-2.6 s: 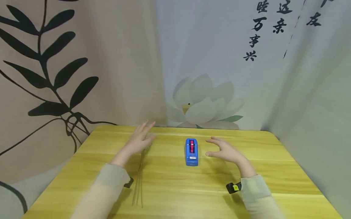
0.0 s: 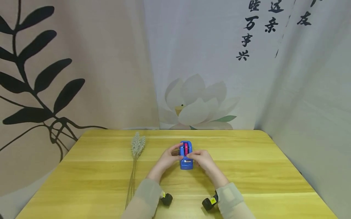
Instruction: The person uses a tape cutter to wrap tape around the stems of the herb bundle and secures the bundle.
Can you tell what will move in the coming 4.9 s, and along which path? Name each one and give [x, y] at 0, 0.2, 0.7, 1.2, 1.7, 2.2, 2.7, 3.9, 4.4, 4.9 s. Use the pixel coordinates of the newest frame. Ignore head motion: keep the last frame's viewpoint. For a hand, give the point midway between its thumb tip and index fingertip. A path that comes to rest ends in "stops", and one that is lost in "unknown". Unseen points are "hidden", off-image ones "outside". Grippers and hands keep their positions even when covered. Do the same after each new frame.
clear tape strip: hidden hidden hidden [186, 158] [186, 160] [187, 161] [187, 164] [188, 171] stops
right hand: [184, 156] [184, 158] [185, 160] [185, 162] [184, 163] [184, 165] [184, 169] [186, 180] [187, 184] [186, 186]

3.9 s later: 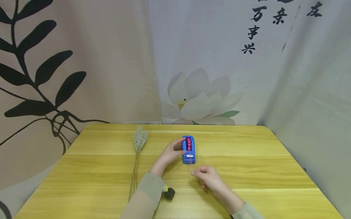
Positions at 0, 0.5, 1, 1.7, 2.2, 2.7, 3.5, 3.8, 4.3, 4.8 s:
left hand: [182, 144] [182, 144] [182, 143] [182, 144] [182, 143] [182, 144] [146, 140] [131, 147] [132, 160] [134, 164]
right hand: [188, 175] [189, 179] [189, 181] [189, 183] [190, 188] [189, 188] [189, 185] stops

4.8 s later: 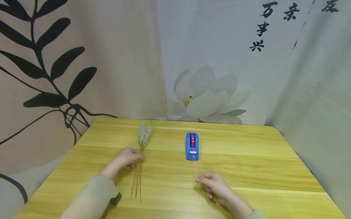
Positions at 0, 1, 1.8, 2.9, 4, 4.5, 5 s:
dried herb bundle: [141, 152] [134, 150] [126, 156] [151, 161] [185, 160] [214, 160] [216, 167]
clear tape strip: [195, 168] [195, 168] [195, 168] [197, 159] [196, 156] [196, 162] [195, 167]
left hand: [139, 158] [131, 153] [115, 174] [121, 169] [168, 163] [183, 165] [186, 171]
right hand: [192, 181] [192, 181] [192, 181] [197, 164] [195, 159] [196, 167] [193, 176]

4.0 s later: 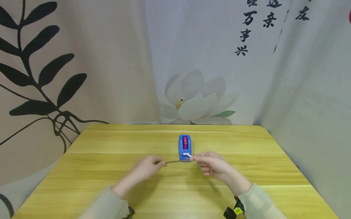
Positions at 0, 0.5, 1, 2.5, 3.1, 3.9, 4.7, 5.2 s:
dried herb bundle: [179, 161] [206, 159] [209, 166] [210, 169] stops
clear tape strip: [189, 156] [189, 162] [188, 167] stops
left hand: [162, 165] [176, 166] [180, 172] [182, 177] stops
right hand: [189, 159] [189, 167] [187, 176] [185, 177] [185, 174] stops

